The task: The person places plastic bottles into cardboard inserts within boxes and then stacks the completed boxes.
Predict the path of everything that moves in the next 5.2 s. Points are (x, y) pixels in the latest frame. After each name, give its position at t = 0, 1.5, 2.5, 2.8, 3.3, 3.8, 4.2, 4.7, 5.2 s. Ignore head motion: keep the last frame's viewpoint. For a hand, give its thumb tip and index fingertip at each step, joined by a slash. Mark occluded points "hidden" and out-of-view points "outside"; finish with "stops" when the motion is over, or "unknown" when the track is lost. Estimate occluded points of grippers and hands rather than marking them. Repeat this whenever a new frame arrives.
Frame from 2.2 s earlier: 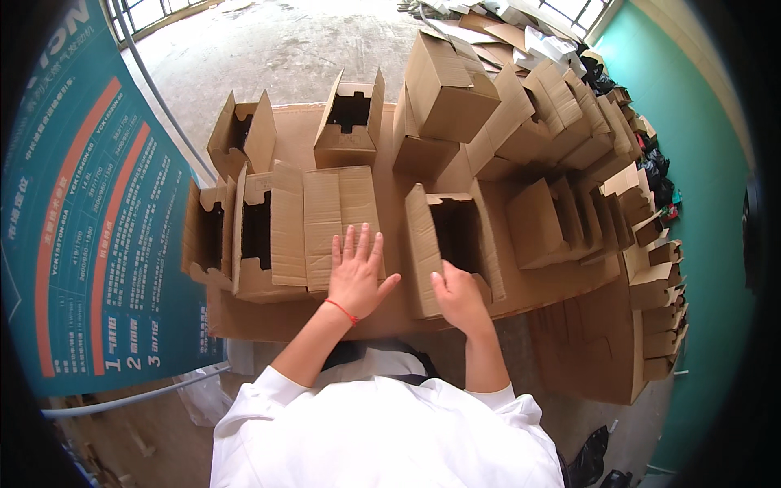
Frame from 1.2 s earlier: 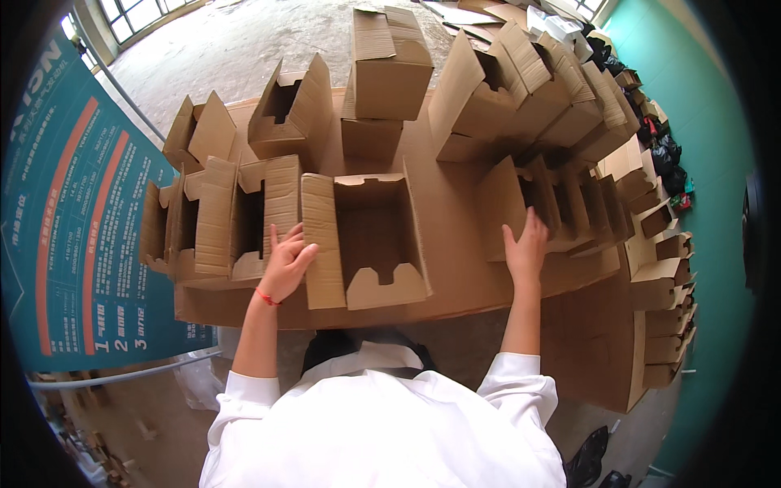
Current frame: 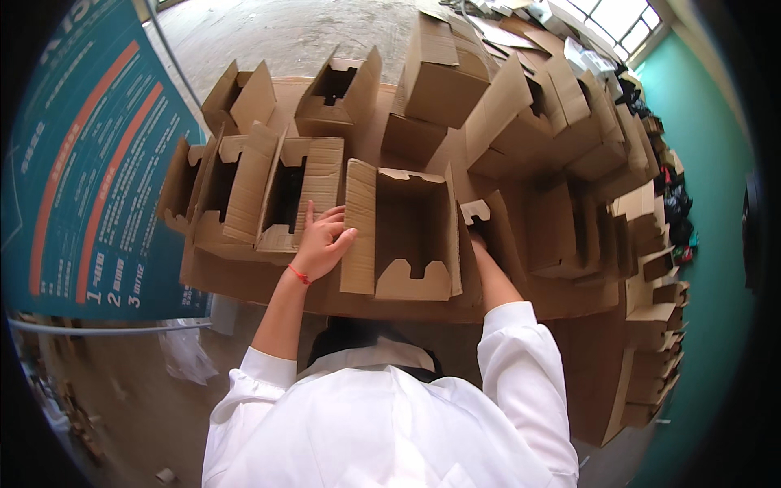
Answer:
brown cardboard box: (410, 234) (410, 234) (407, 229) (400, 228) (409, 223) (409, 229) (397, 222) (370, 200) (368, 202)
brown cardboard box: (491, 238) (532, 273) (522, 241) (522, 241) (522, 241) (522, 241) (522, 241) (522, 241) (469, 219)
left hand: (354, 231)/(354, 238) (531, 264)/(536, 244) (374, 241)/(358, 200) (379, 240)/(366, 199) (418, 265)/(394, 214) (411, 276)/(407, 239) (398, 289)/(393, 230) (384, 269)/(386, 219) (390, 258)/(378, 214)
right hand: (448, 245)/(455, 237) (506, 270)/(518, 249) (385, 215)/(409, 185) (384, 234)/(397, 217) (429, 214)/(445, 182) (438, 248)/(446, 221) (426, 252)/(417, 238) (463, 230)/(491, 213) (449, 243)/(452, 249)

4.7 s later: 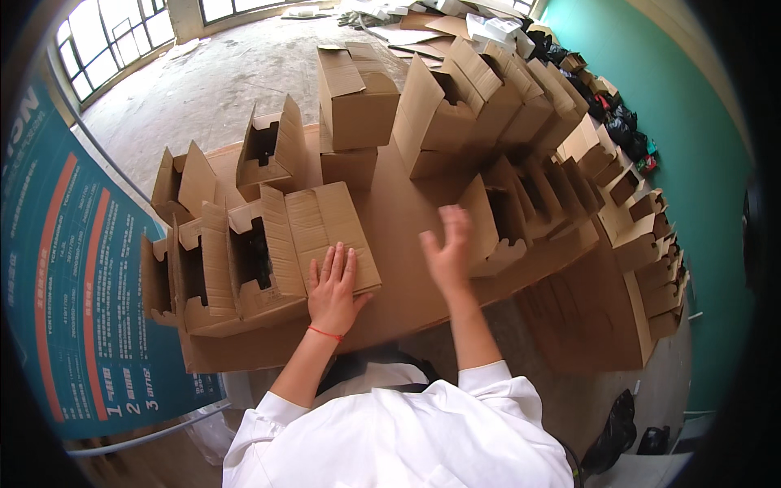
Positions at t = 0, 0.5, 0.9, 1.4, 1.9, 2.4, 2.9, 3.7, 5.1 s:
brown cardboard box: (491, 224) (429, 223) (406, 241) stops
brown cardboard box: (525, 201) (525, 201) (525, 201) (506, 213) (495, 221) (496, 220) (509, 229) stops
clear plastic bottle with green cap: hidden hidden hidden hidden hidden hidden (521, 206) (412, 231) hidden
left hand: (367, 296)/(352, 250) (369, 284)/(344, 249) (359, 263)/(334, 245) (360, 258)/(333, 242) (368, 259)/(337, 242) (378, 259)/(346, 241) (377, 260)/(345, 241) (388, 256)/(364, 232) (428, 281)/(409, 251)
right hand: (426, 235)/(446, 210) (417, 252)/(423, 256) (511, 202)/(525, 187) (498, 221)/(503, 231) (496, 251)/(500, 254) (494, 255)/(497, 248) (524, 216)/(535, 197) (419, 246)/(424, 213) (424, 260)/(420, 236)

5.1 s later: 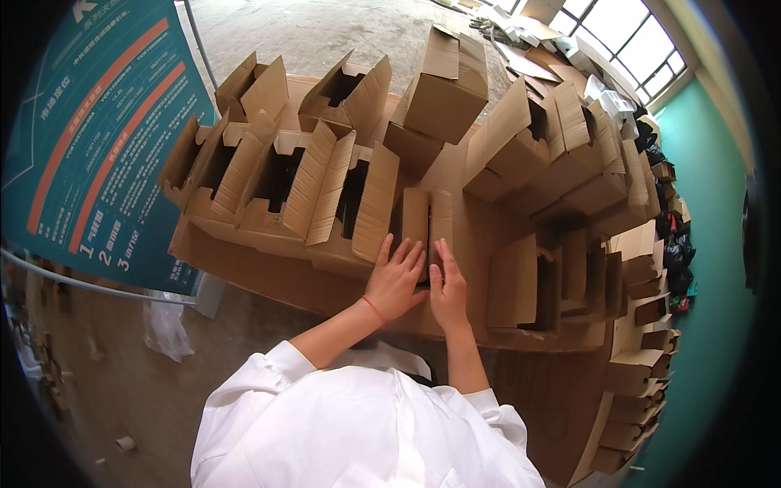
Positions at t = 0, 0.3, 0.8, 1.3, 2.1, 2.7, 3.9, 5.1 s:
brown cardboard box: (425, 235) (425, 234) (422, 236) (438, 234) (354, 165) stops
brown cardboard box: (525, 287) (525, 287) (525, 287) (525, 287) (525, 287) (525, 287) (472, 250) (465, 249)
brown cardboard box: (574, 278) (574, 278) (574, 278) (574, 278) (574, 278) (574, 278) (554, 276) (526, 272)
left hand: (425, 288)/(423, 251) (418, 290)/(417, 254) (410, 301)/(399, 275) (434, 271)/(406, 242) (324, 196)/(320, 175) (308, 237)/(297, 207) (474, 291)/(448, 248) (511, 335)/(518, 324)
right hand: (432, 267)/(441, 243) (433, 266)/(445, 246) (435, 267)/(441, 260) (453, 274)/(447, 266) (367, 202)/(386, 180) (514, 283)/(545, 272) (539, 280)/(541, 288) (498, 292)/(499, 290)

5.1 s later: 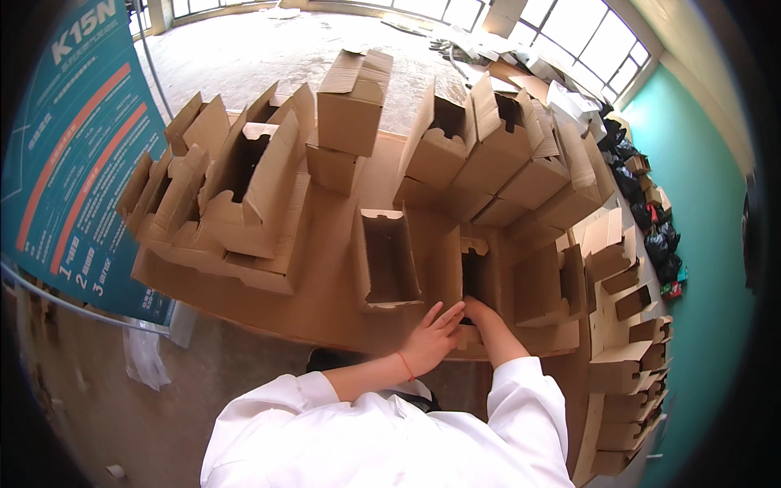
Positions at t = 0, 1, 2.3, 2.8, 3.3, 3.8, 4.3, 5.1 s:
brown cardboard box: (388, 259) (386, 259) (371, 263) (374, 265) (356, 257) (320, 240) stops
brown cardboard box: (470, 278) (459, 267) (459, 267) (459, 267) (459, 267) (459, 267) (406, 265) (381, 260)
clear plastic bottle with green cap: hidden (407, 273) (367, 275) hidden hidden hidden hidden hidden
left hand: (449, 344)/(456, 331) (378, 274)/(356, 236) (362, 313)/(349, 257) (378, 315)/(368, 268) (354, 295)/(347, 264) (343, 280)/(338, 252) (342, 277)/(341, 251) (335, 277)/(335, 250)
right hand: (445, 303)/(449, 301) (428, 283)/(430, 253) (400, 253)/(392, 218) (377, 276)/(378, 252) (369, 275)/(378, 254) (378, 261)/(394, 233) (378, 268)/(382, 274) (515, 296)/(521, 298)

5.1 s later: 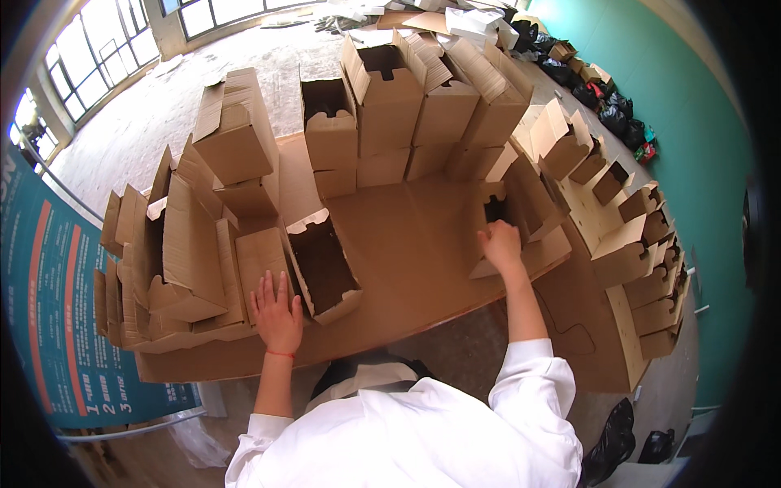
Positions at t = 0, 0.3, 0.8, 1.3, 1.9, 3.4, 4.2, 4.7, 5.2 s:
brown cardboard box: (323, 266) (323, 266) (323, 266) (323, 266) (323, 266) (329, 254) (325, 258) (331, 254) (308, 236)
brown cardboard box: (497, 227) (460, 250) (464, 251) (470, 255) (437, 257) stops
left hand: (295, 298)/(283, 274) (295, 299)/(284, 274) (296, 297)/(283, 273) (302, 296)/(287, 272) (306, 294)/(288, 271) (329, 302)/(300, 268) (349, 305)/(319, 264) (359, 298)/(338, 253) (354, 301)/(348, 284)
right hand: (480, 234)/(488, 234) (453, 267)/(463, 270) (454, 286)/(460, 286) (453, 268)/(450, 273) (494, 225)/(498, 207) (332, 256)/(322, 240) (334, 243)/(336, 220) (367, 252)/(346, 258) (378, 254)/(346, 246)

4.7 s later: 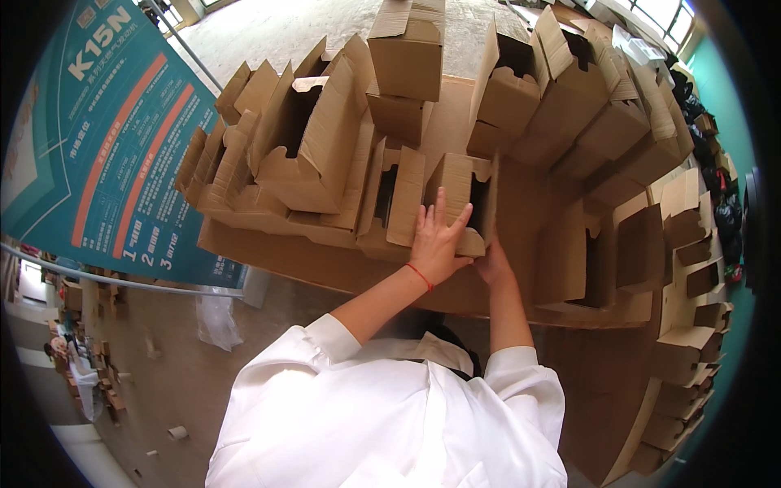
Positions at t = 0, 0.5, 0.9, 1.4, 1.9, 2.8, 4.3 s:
brown cardboard box: (461, 205) (463, 176) (408, 161) (393, 156) (388, 166) stops
brown cardboard box: (576, 259) (576, 259) (576, 259) (576, 259) (579, 261) (512, 241) (506, 231)
brown cardboard box: (642, 249) (642, 249) (642, 249) (642, 249) (642, 249) (643, 246) (585, 256)
left hand: (470, 260)/(474, 207) (482, 261)/(489, 242) (414, 233)/(416, 206) (387, 218)/(387, 187) (401, 257)/(404, 223) (497, 274)/(463, 231) (572, 302)/(580, 287)
right hand: (494, 220)/(469, 215) (519, 227)/(489, 204) (420, 204)/(444, 166) (390, 206)/(426, 163) (573, 268)/(578, 270) (640, 255)/(642, 258) (560, 295)/(561, 278)

